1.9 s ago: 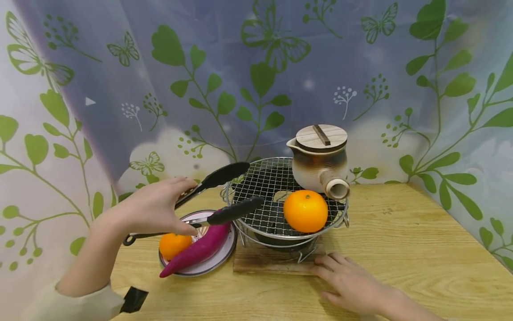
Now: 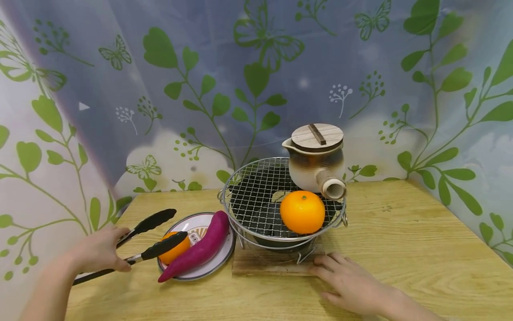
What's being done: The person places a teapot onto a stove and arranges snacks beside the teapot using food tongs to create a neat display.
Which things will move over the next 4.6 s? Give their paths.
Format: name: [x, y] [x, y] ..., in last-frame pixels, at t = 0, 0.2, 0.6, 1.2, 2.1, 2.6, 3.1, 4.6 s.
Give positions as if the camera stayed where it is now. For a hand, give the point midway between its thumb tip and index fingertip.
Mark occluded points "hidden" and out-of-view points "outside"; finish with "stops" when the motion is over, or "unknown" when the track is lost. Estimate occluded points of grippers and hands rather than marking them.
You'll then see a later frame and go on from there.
black and steel food tongs: [131, 254] [127, 258] [125, 263] [127, 269] [133, 269] [130, 267] [129, 251] [155, 230]
orange: [174, 248] [174, 248] [174, 248] [174, 248] [179, 242] [176, 237] [179, 217] [220, 197]
left hand: [139, 245] [135, 248] [132, 254] [133, 259] [139, 258] [137, 256] [138, 241] [169, 215]

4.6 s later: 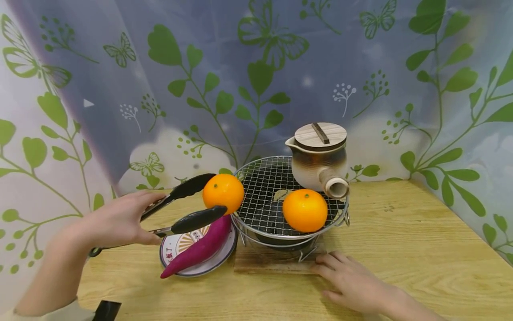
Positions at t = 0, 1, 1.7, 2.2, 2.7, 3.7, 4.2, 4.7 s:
black and steel food tongs: [159, 226] [190, 227] [195, 230] [196, 230] [193, 230] [158, 228] [151, 229] [165, 243]
orange: [223, 194] [254, 205] [260, 208] stops
left hand: [172, 212] [197, 213] [201, 215] [202, 216] [200, 215] [167, 214] [158, 219] [167, 234]

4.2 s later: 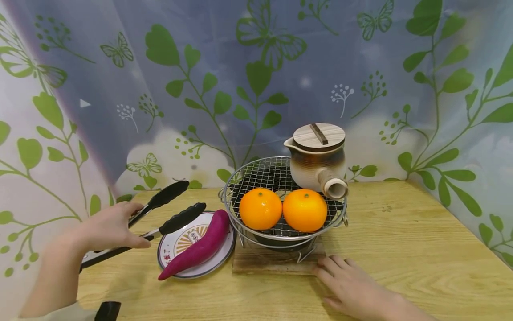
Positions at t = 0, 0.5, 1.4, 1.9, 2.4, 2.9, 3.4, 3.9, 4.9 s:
black and steel food tongs: [148, 230] [162, 244] [171, 262] [173, 265] [170, 262] [166, 260] [164, 257] [157, 244] [148, 238]
purple sweet potato: [203, 249] [203, 249] [203, 249] [204, 244] [204, 243] [201, 240] [201, 237] [197, 222] [191, 215]
left hand: [156, 220] [165, 235] [171, 257] [171, 260] [169, 259] [168, 257] [166, 254] [161, 239] [154, 232]

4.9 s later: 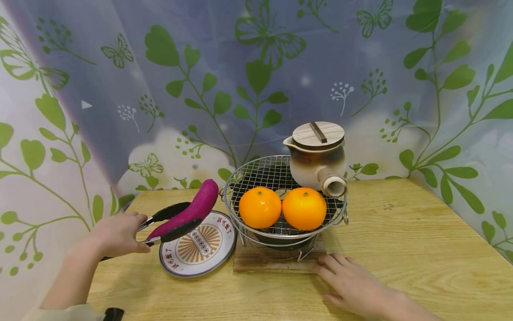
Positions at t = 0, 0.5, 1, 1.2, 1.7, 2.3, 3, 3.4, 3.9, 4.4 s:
black and steel food tongs: [150, 237] [152, 224] [159, 217] [161, 213] [165, 205] [173, 197] [194, 187] [207, 186] [221, 185] [226, 184]
purple sweet potato: [192, 214] [194, 201] [200, 193] [204, 189] [206, 182] [215, 174] [237, 166] [250, 167] [261, 169] [265, 167]
left hand: [155, 231] [157, 220] [164, 212] [167, 208] [169, 199] [176, 192] [196, 185] [207, 187] [218, 189] [223, 189]

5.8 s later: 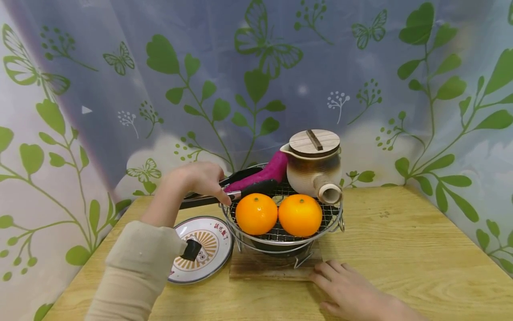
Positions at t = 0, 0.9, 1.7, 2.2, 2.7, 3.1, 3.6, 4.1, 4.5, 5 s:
black and steel food tongs: [229, 192] [222, 188] [191, 184] [163, 191] [139, 208] [134, 223] [136, 240] [139, 244] [141, 243] hidden
left hand: [225, 196] [222, 185] [197, 177] [170, 183] [144, 200] [138, 221] [143, 240] [146, 245] [148, 246] unknown

